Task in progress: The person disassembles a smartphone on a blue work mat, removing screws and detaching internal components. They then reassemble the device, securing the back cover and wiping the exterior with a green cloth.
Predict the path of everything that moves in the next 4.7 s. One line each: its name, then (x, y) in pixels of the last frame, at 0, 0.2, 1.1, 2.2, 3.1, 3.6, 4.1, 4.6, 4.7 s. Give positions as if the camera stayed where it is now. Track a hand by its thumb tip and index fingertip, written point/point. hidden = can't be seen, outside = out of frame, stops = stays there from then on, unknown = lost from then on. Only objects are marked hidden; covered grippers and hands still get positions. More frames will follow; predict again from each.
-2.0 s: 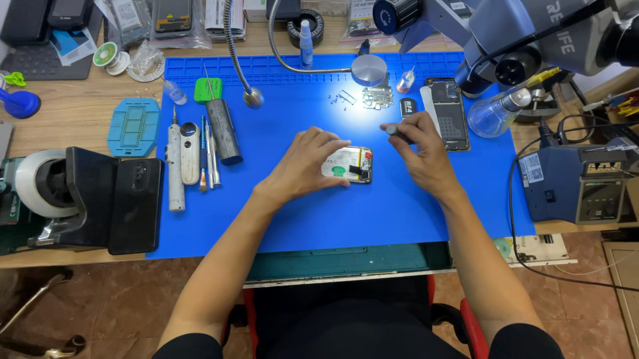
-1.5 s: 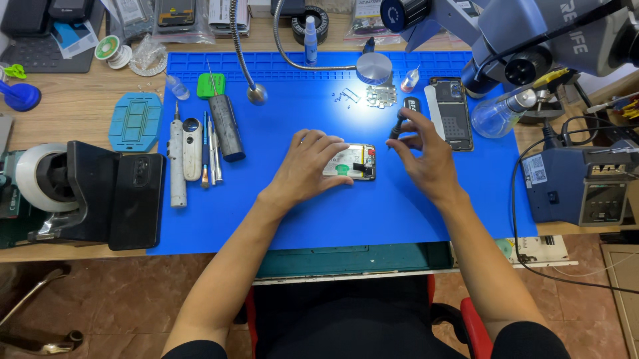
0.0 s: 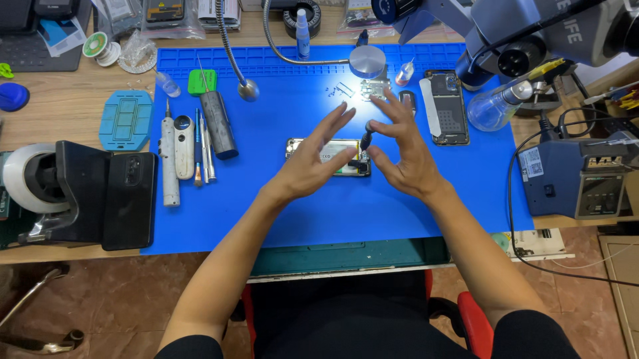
gray precision screwdriver: (366, 140) (367, 144) (369, 147) (377, 142) (404, 153) (409, 153) (420, 144) stops
left hand: (357, 152)/(350, 104) (343, 128)/(365, 114) (342, 147)/(354, 142) (355, 156)/(355, 151) (335, 109)/(331, 106) (334, 98)/(335, 95) (321, 114)/(325, 110) (319, 95)/(321, 95) (326, 101)/(326, 95)
right hand: (367, 146)/(366, 124) (369, 150)/(362, 127) (367, 140)/(368, 129) (375, 159)/(365, 128) (397, 158)/(396, 146) (396, 157)/(394, 146) (412, 143)/(416, 137) (411, 145)/(418, 134) (400, 135)/(403, 124)

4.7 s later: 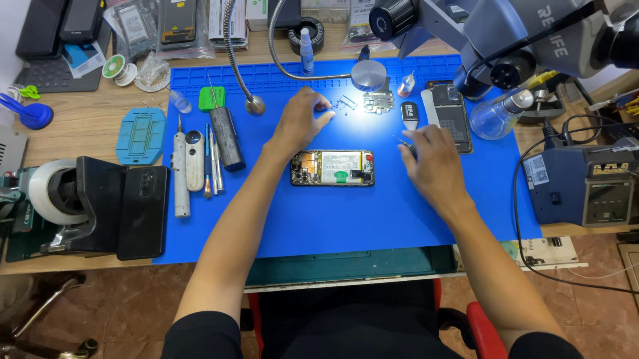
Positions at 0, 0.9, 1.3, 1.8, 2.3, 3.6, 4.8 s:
left hand: (328, 114)/(328, 108) (335, 105)/(332, 103) (327, 137)/(329, 128) (349, 181)/(345, 139) (350, 171)/(344, 136) (350, 169)/(343, 135) (344, 175)/(355, 137)
right hand: (401, 145)/(403, 135) (344, 106)/(350, 108) (369, 128)/(369, 125) (376, 157)/(374, 136) (367, 146)/(366, 142) (352, 144)/(362, 140) (348, 169)/(362, 162)

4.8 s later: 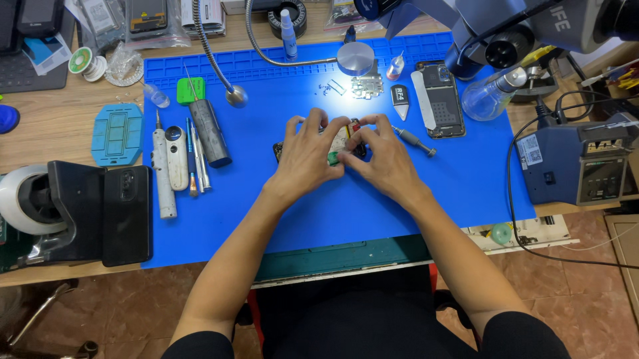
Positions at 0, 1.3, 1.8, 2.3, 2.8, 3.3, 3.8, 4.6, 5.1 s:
gray precision screwdriver: (412, 140) (412, 140) (411, 138) (391, 133) (375, 132) (353, 126) (358, 125) (366, 123) (379, 122)
left hand: (335, 163)/(345, 123) (337, 161)/(346, 124) (337, 171)/(345, 126) (336, 176)/(340, 132) (338, 177)/(341, 133) (338, 176)/(341, 133) (337, 176)/(340, 134) (338, 176)/(336, 127) (338, 129)/(332, 128)
right hand: (339, 156)/(353, 149) (351, 179)/(341, 160) (402, 138)/(408, 129) (383, 131)/(385, 130) (369, 130)/(375, 129) (354, 128)/(361, 124) (355, 135)/(372, 121) (366, 129)/(372, 117) (375, 121)/(378, 116)

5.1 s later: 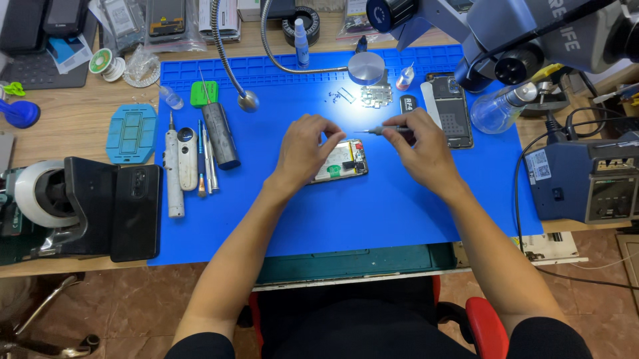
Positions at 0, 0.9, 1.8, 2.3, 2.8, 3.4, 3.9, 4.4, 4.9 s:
gray precision screwdriver: (386, 131) (403, 138) (385, 152) (380, 153) (381, 154) (392, 159) (375, 159) (364, 165) (380, 166)
left hand: (345, 136)/(340, 134) (329, 109)/(331, 103) (357, 181)/(350, 140) (357, 179)/(350, 140) (355, 180)/(351, 139) (355, 181)/(353, 139) (347, 183)/(352, 142) stops
right hand: (382, 129)/(385, 124) (394, 138)/(400, 133) (373, 151)/(375, 148) (370, 153)/(373, 147) (371, 153)/(373, 147) (383, 166)/(383, 152) (363, 162)/(360, 156) (356, 173)/(352, 164) (374, 169)/(368, 161)

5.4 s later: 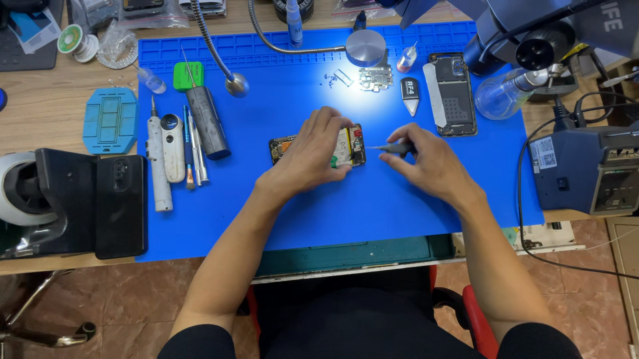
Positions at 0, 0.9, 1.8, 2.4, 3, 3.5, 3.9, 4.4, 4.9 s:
opened smartphone with exposed battery: (318, 149) (318, 147) (318, 146) (318, 147) (318, 143) (317, 143) (310, 136) (305, 141) (334, 152)
gray precision screwdriver: (396, 148) (374, 136) (368, 116) (384, 119) (386, 129) (387, 137) (388, 143) stops
black RF4 pry tool with metal tip: (410, 94) (410, 94) (410, 94) (410, 94) (410, 94) (409, 94) (409, 94) (412, 93) (394, 110)
left hand: (344, 172)/(349, 127) (345, 168)/(351, 125) (346, 167)/(352, 126) (346, 167)/(352, 127) (344, 161)/(351, 113) (344, 158)/(352, 112) (341, 146)/(332, 93) (327, 127)/(316, 97) (348, 122)/(349, 112)
right hand: (386, 159)/(390, 143) (365, 132)/(361, 128) (356, 126)/(366, 132) (372, 125)/(377, 111) (379, 134)/(367, 135) (364, 142)/(358, 139) (394, 91)/(399, 85) (395, 100)/(410, 89) (371, 101)/(381, 108)

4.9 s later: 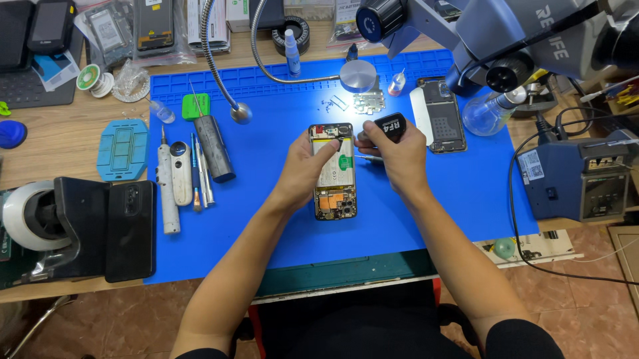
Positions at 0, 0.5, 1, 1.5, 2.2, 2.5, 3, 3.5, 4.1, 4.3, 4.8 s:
opened smartphone with exposed battery: (332, 171) (339, 173) (339, 174) (337, 177) (337, 178) (320, 180) (308, 177) (308, 167) (308, 167) (308, 166) (302, 170)
gray precision screwdriver: (381, 159) (381, 159) (381, 159) (381, 159) (381, 159) (381, 159) (389, 141) (372, 156) (363, 159) (353, 161) (348, 163)
black RF4 pry tool with metal tip: (385, 130) (386, 129) (379, 132) (384, 128) (387, 126) (402, 131) (397, 127) (397, 127) (397, 127) (397, 127) hidden
left hand: (343, 142)/(344, 133) (347, 149)/(348, 132) (348, 149)/(348, 135) (350, 155)/(344, 138) (353, 155)/(347, 140) (335, 153)/(337, 145) (326, 161)/(320, 136) (337, 184)/(329, 144) (337, 184)/(331, 143) (339, 184)/(330, 140) (340, 176)/(333, 157)
right hand: (364, 122)/(374, 129) (363, 120)/(373, 128) (361, 123)/(368, 132) (361, 120)/(363, 133) (368, 121)/(373, 122) (395, 129)/(415, 100) (383, 143)/(385, 134) (364, 157)/(371, 151) (359, 166)/(362, 158) (348, 160)/(372, 157) (350, 158)/(369, 152)

